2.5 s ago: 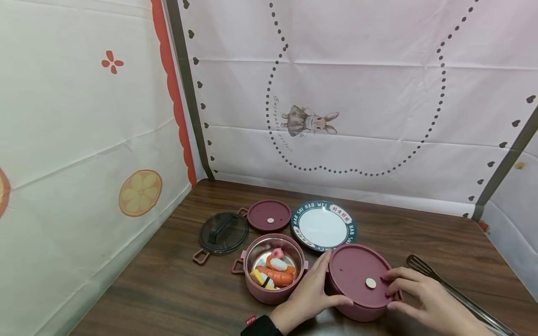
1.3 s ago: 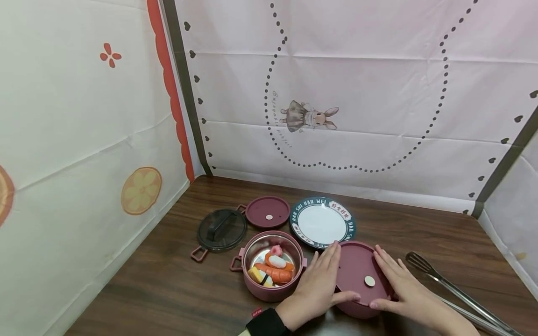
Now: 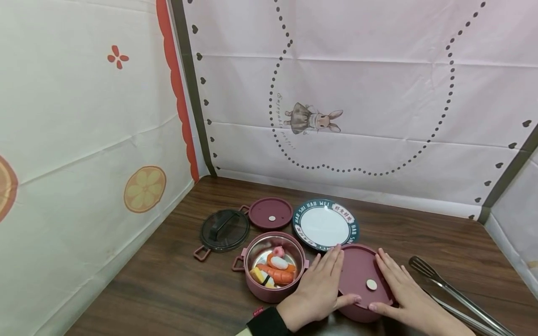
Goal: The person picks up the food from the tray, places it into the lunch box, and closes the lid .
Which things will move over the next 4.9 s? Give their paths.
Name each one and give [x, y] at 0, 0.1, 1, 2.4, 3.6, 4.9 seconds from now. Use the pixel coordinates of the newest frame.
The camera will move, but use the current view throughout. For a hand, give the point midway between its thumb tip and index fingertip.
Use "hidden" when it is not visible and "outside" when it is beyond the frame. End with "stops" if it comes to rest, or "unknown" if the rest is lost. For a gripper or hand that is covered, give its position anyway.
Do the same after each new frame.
pink inner lid with white valve: [361, 275] [362, 276] [348, 286] stops
right hand: [359, 278] [360, 278] [359, 277] [359, 278] [360, 270] [282, 202]

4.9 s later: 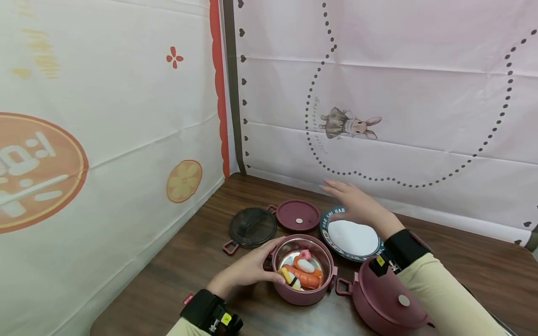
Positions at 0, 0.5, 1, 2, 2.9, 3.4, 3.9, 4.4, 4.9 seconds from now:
pink steel-lined lunch box tier: [303, 270] [302, 271] [302, 270] [302, 270] [302, 281] stops
pink inner lid with white valve: [298, 216] [296, 216] [295, 216] [298, 214] [304, 256] stops
left hand: [275, 254] [274, 255] [274, 256] [275, 254] [277, 253] [272, 253] [271, 245] [286, 248] [284, 251]
right hand: [313, 204] [299, 222] [298, 227] [306, 230] [318, 269] [318, 268] [313, 266] [303, 256] [301, 257]

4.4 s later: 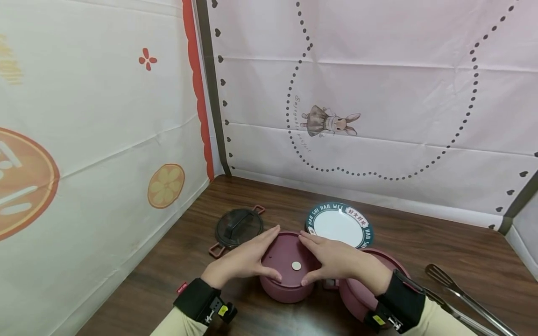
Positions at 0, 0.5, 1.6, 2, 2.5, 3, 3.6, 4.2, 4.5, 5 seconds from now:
pink steel-lined lunch box tier: [288, 279] [288, 279] [288, 279] [288, 279] [288, 279] [288, 279] [287, 279] [289, 267] [304, 253] [352, 262]
pink inner lid with white valve: [288, 259] [288, 258] [289, 259] [289, 259] [289, 259] [289, 259] [287, 261] [290, 249] [305, 233] [353, 243]

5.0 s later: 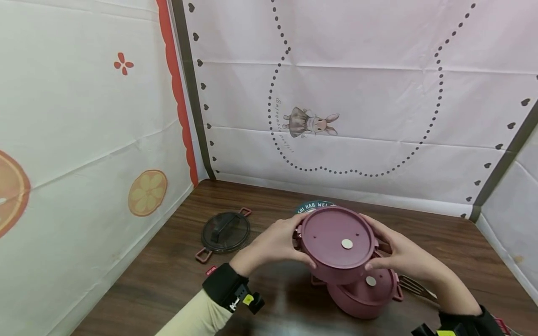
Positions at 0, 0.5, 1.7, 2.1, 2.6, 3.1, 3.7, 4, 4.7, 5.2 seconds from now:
pink lunch box tier: [360, 299] [360, 299] [355, 304] [344, 306] [332, 304] [319, 305] stops
pink steel-lined lunch box tier: [337, 257] [362, 270] [360, 274] [351, 276] [336, 275] [323, 275] stops
pink inner lid with white valve: [337, 238] [365, 252] [364, 258] [355, 258] [340, 258] [325, 258] stops
left hand: [304, 237] [331, 248] [331, 254] [322, 256] [307, 255] [293, 254] [276, 263] stops
right hand: [348, 237] [377, 251] [376, 258] [367, 260] [352, 258] [338, 257] [338, 272] [340, 270] [349, 278] [341, 279]

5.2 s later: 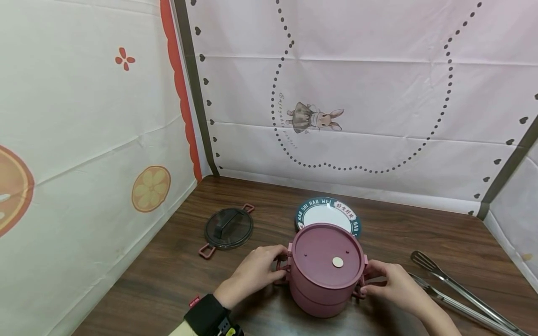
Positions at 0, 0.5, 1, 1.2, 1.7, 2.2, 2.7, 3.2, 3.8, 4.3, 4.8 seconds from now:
dark transparent lid with pink latches: [230, 228] [230, 228] [230, 228] [230, 228] [230, 228] [231, 229] [233, 221] [277, 212] [324, 242] [331, 251] [330, 251]
left hand: [278, 261] [278, 262] [280, 257] [280, 257] [243, 224] [218, 219] [218, 211] [259, 200] [308, 224] [318, 233] [316, 231]

